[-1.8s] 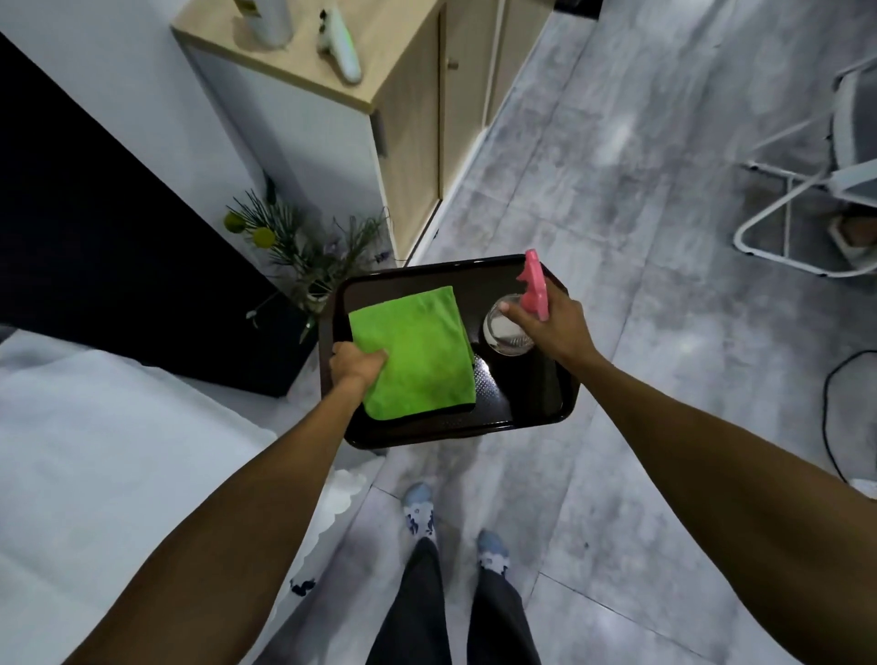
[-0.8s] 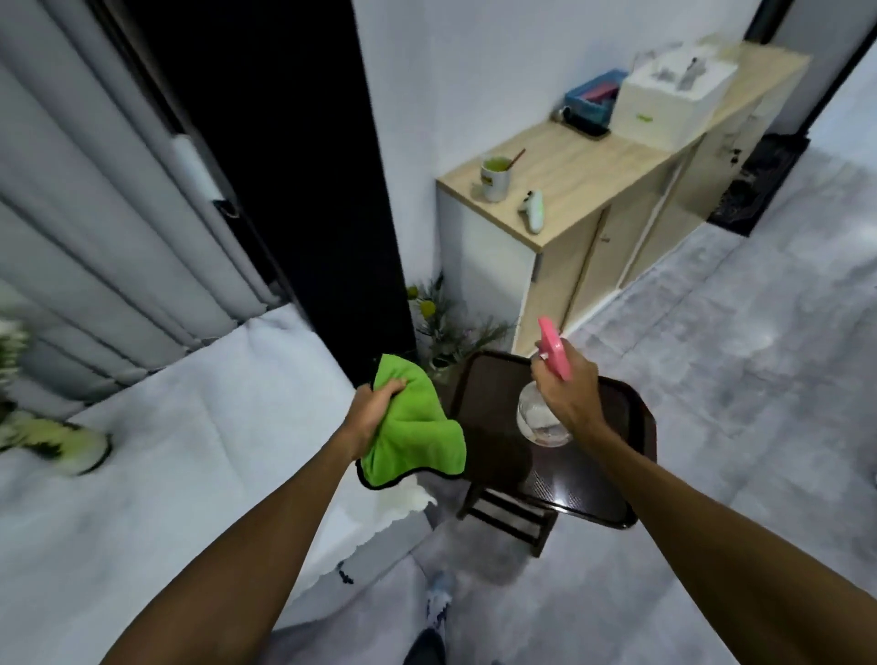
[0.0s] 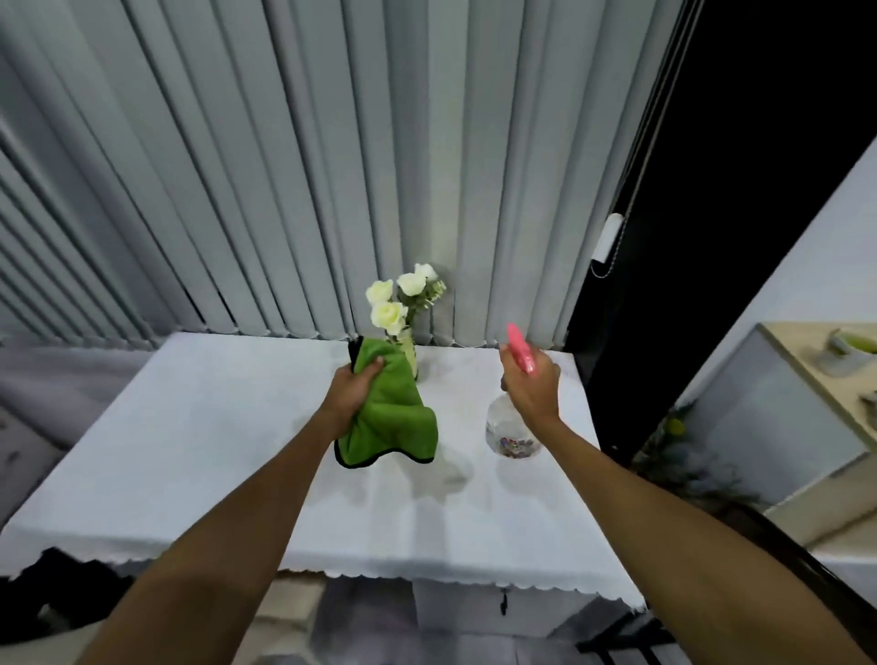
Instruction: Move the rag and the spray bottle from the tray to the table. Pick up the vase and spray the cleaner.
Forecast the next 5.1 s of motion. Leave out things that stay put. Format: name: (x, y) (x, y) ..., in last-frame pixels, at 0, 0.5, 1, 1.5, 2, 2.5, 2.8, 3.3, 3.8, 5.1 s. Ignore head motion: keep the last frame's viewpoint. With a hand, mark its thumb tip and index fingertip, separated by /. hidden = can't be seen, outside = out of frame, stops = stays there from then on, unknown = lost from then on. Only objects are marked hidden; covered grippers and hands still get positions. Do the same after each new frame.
green rag with black trim: (388, 411) (377, 423) (413, 448) (401, 444) stops
clear spray bottle with pink trigger: (514, 411) (458, 389) (499, 386) (491, 372) (491, 354) (488, 359) (488, 360) (477, 337) (442, 282) (447, 265)
blue-patterned vase with white roses: (404, 350) (404, 350) (404, 350) (404, 350) (401, 355) (402, 359) (403, 361) (403, 317) (396, 243) (383, 206)
left hand: (384, 359)/(385, 368) (381, 381)/(385, 394) (393, 434)/(392, 435) (393, 374)/(367, 375) (390, 343)/(385, 339) (406, 341)/(393, 332) (400, 345)/(389, 334) (403, 277)/(402, 271) (391, 181)/(405, 181) (383, 135)/(399, 150)
right hand: (506, 347)/(510, 372) (449, 329)/(451, 346) (492, 335)/(497, 356) (481, 319)/(481, 331) (480, 302)/(481, 315) (480, 308)/(478, 308) (480, 311)/(481, 322) (466, 280)/(465, 271) (420, 183)/(416, 220) (429, 158)/(423, 195)

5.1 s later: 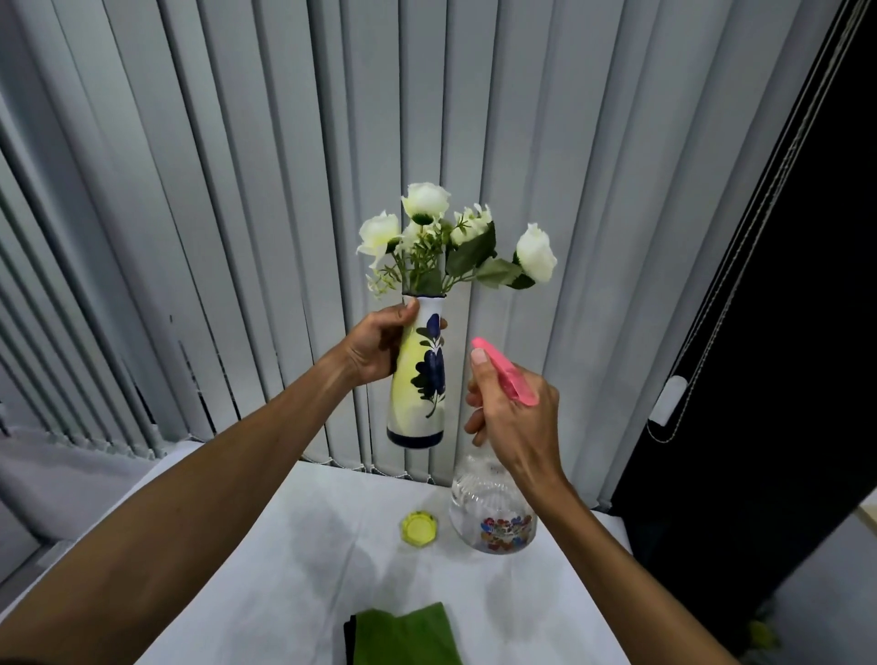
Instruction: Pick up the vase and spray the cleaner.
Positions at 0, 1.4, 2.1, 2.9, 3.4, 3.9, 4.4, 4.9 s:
clear spray bottle with pink trigger: (492, 477) (501, 508) (490, 521) (472, 513) (467, 530) (480, 536) (490, 525) (496, 520)
blue-patterned vase with white roses: (419, 370) (404, 330) (406, 316) (396, 364) (409, 400) (405, 398) (397, 397) (401, 404)
left hand: (430, 316)/(445, 321) (410, 256)/(429, 269) (398, 241)/(422, 259) (401, 292)/(423, 310) (411, 332)/(414, 323) (409, 338)/(416, 329) (419, 329)/(416, 324) (408, 331)/(417, 320)
right hand: (481, 351)/(469, 386) (472, 373)/(469, 422) (452, 384)/(452, 433) (455, 377)/(443, 418) (455, 392)/(442, 397) (462, 393)/(452, 433) (469, 381)/(457, 421) (468, 376)/(456, 411)

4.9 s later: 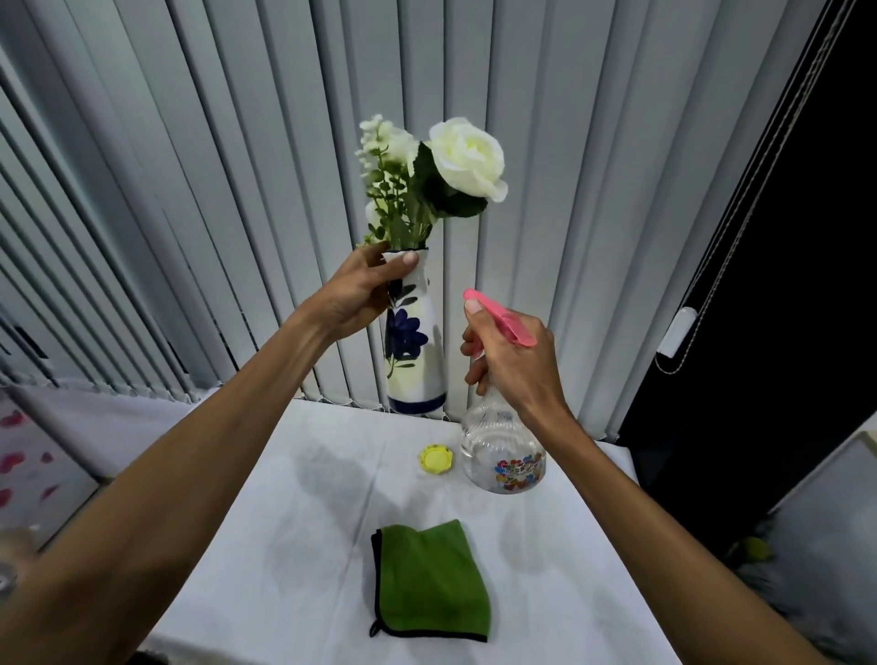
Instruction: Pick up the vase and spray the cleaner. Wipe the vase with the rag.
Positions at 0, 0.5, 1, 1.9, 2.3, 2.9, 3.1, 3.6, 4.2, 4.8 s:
green rag with black trim: (429, 583) (429, 583) (429, 583) (429, 583) (429, 583) (429, 583) (429, 583) (429, 583) (426, 579) (428, 559)
clear spray bottle with pink trigger: (500, 422) (496, 422) (501, 440) (494, 448) (506, 515) (524, 558) (523, 562) (511, 562) stops
blue-patterned vase with white roses: (412, 330) (409, 328) (406, 315) (419, 361) (420, 394) (419, 436) (410, 437) (394, 443) (371, 450) (361, 449)
left hand: (416, 260)/(424, 250) (411, 264)/(420, 251) (424, 255)/(416, 242) (440, 313)/(420, 289) (446, 344)/(428, 325) (448, 379)/(427, 364) (442, 381)/(422, 366) (428, 388)/(410, 373) (408, 394)/(388, 376) (399, 385)/(381, 369)
right hand: (473, 297)/(463, 331) (467, 298)/(459, 336) (462, 321)/(458, 357) (476, 387)/(485, 397) (491, 468)/(498, 476) (514, 532)/(536, 521) (514, 549)/(547, 545) (456, 557)/(463, 595) (444, 555)/(473, 548) (433, 528)/(432, 529)

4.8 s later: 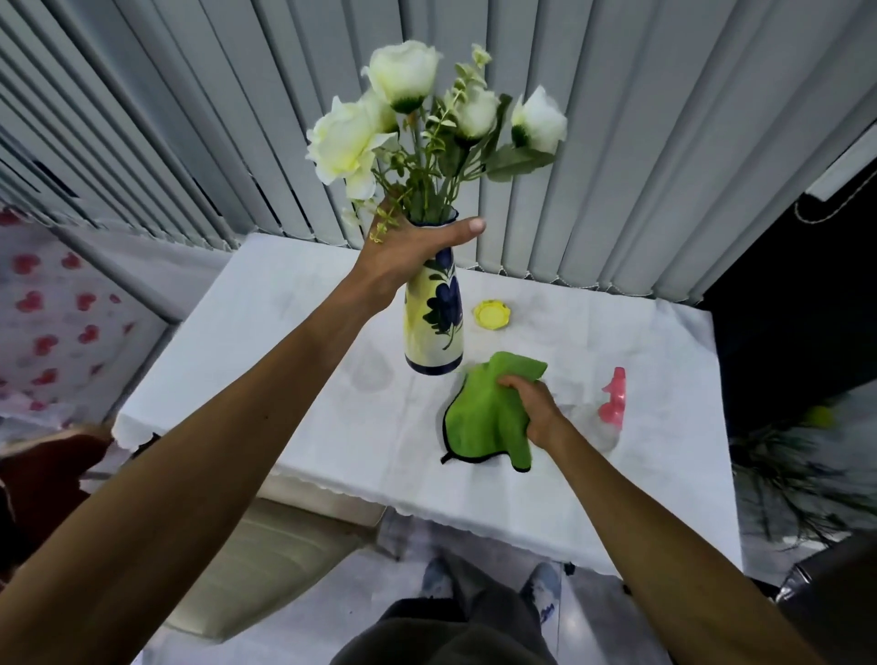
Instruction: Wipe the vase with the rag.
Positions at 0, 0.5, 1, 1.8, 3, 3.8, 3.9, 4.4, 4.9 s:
green rag with black trim: (489, 410) (544, 292) (576, 164) (551, 230) (492, 284) (495, 277) (502, 288) (510, 307) (628, 170)
blue-patterned vase with white roses: (433, 300) (455, 269) (510, 225) (555, 146) (561, 110) (564, 89) (557, 93) (571, 89) (559, 97)
left hand: (485, 220)/(455, 200) (520, 183)/(497, 173) (593, 85)/(593, 100) (649, 9)/(619, 36) outside outside outside outside outside
right hand: (498, 383)/(496, 384) (552, 247)/(542, 246) (536, 164)/(551, 149) (523, 298)/(506, 221) (598, 217)/(542, 212) (577, 170)/(519, 177) (576, 172)/(519, 181) (559, 191)/(507, 207) (672, 31)/(599, 62)

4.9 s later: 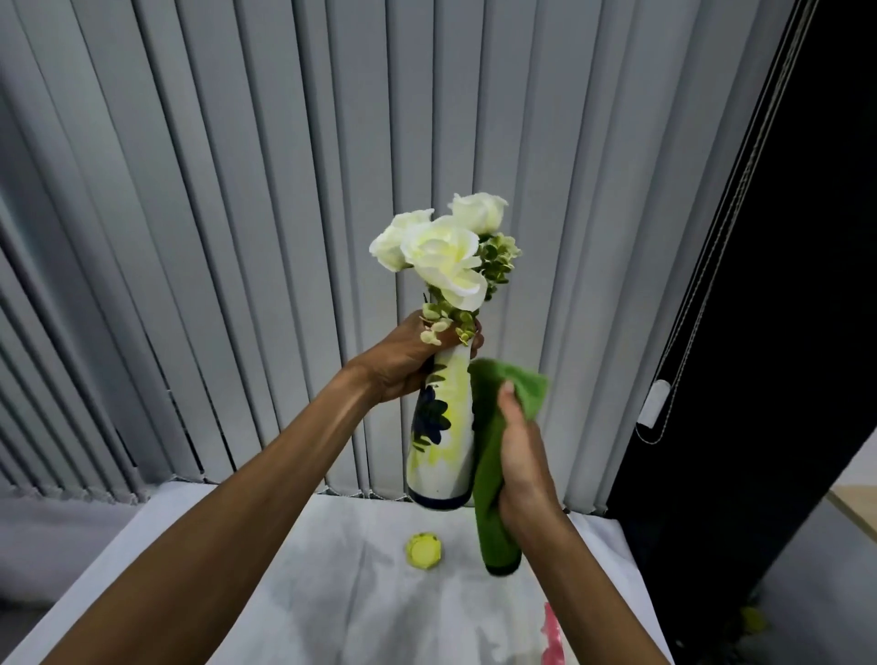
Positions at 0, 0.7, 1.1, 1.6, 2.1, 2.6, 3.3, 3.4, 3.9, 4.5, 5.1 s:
green rag with black trim: (496, 452) (488, 359) (477, 445) (489, 514) (432, 506) (428, 540) (509, 363) (499, 369) (483, 451) (477, 352) (485, 445)
blue-patterned vase with white roses: (441, 418) (448, 381) (474, 364) (469, 368) (474, 395) (463, 409) (477, 347) (476, 346) (478, 367) (458, 373) (450, 396)
left hand: (475, 333)/(478, 332) (491, 287)/(496, 291) (509, 290)/(505, 295) (498, 276)/(501, 280) (510, 327)/(506, 317) (496, 322)/(501, 327) (503, 260)/(503, 267) (504, 259)/(503, 270) (513, 286)/(514, 287) (491, 283)/(505, 291) (485, 299)/(494, 301)
right hand: (499, 380)/(464, 390) (449, 409)/(459, 342) (438, 497)/(435, 445) (472, 492)/(472, 482) (504, 443)/(469, 435) (480, 435)/(445, 437) (453, 399)/(477, 335) (439, 411)/(451, 350) (425, 489)/(433, 440) (440, 400)/(449, 334) (490, 375)/(448, 383)

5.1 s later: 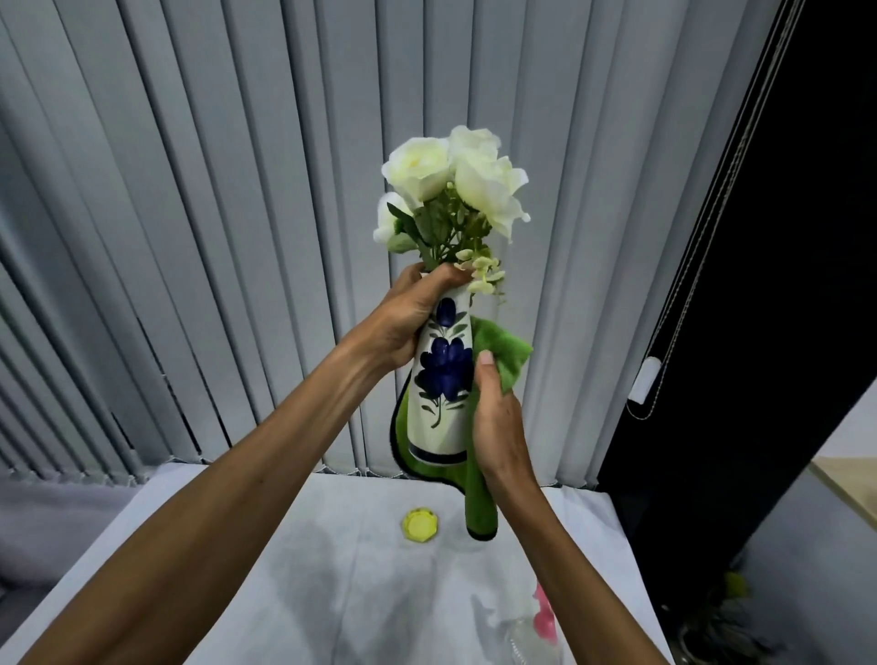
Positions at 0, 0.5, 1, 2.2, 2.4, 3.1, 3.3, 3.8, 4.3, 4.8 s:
green rag with black trim: (477, 418) (412, 490) (443, 507) (474, 302) (477, 305) (462, 408) (470, 447) (466, 517) (459, 571) (411, 537)
blue-patterned vase with white roses: (443, 370) (445, 374) (446, 372) (435, 319) (445, 327) (456, 384) (457, 390) (446, 428) (447, 436) (451, 443)
left hand: (476, 274)/(485, 276) (470, 276)/(470, 278) (464, 287)/(480, 287) (480, 236)/(485, 228) (487, 249)/(481, 259) (501, 317)/(485, 324) (501, 329)/(490, 332) (486, 350)/(480, 351) (475, 352)/(470, 358) (471, 356)/(476, 363)
right hand: (482, 350)/(440, 359) (481, 415)/(439, 412) (465, 418)/(436, 423) (451, 290)/(481, 255) (434, 313)/(480, 265) (425, 453)/(428, 400) (422, 501)/(421, 445) (430, 567)/(434, 526) (513, 515)/(475, 513) (476, 472)/(446, 462)

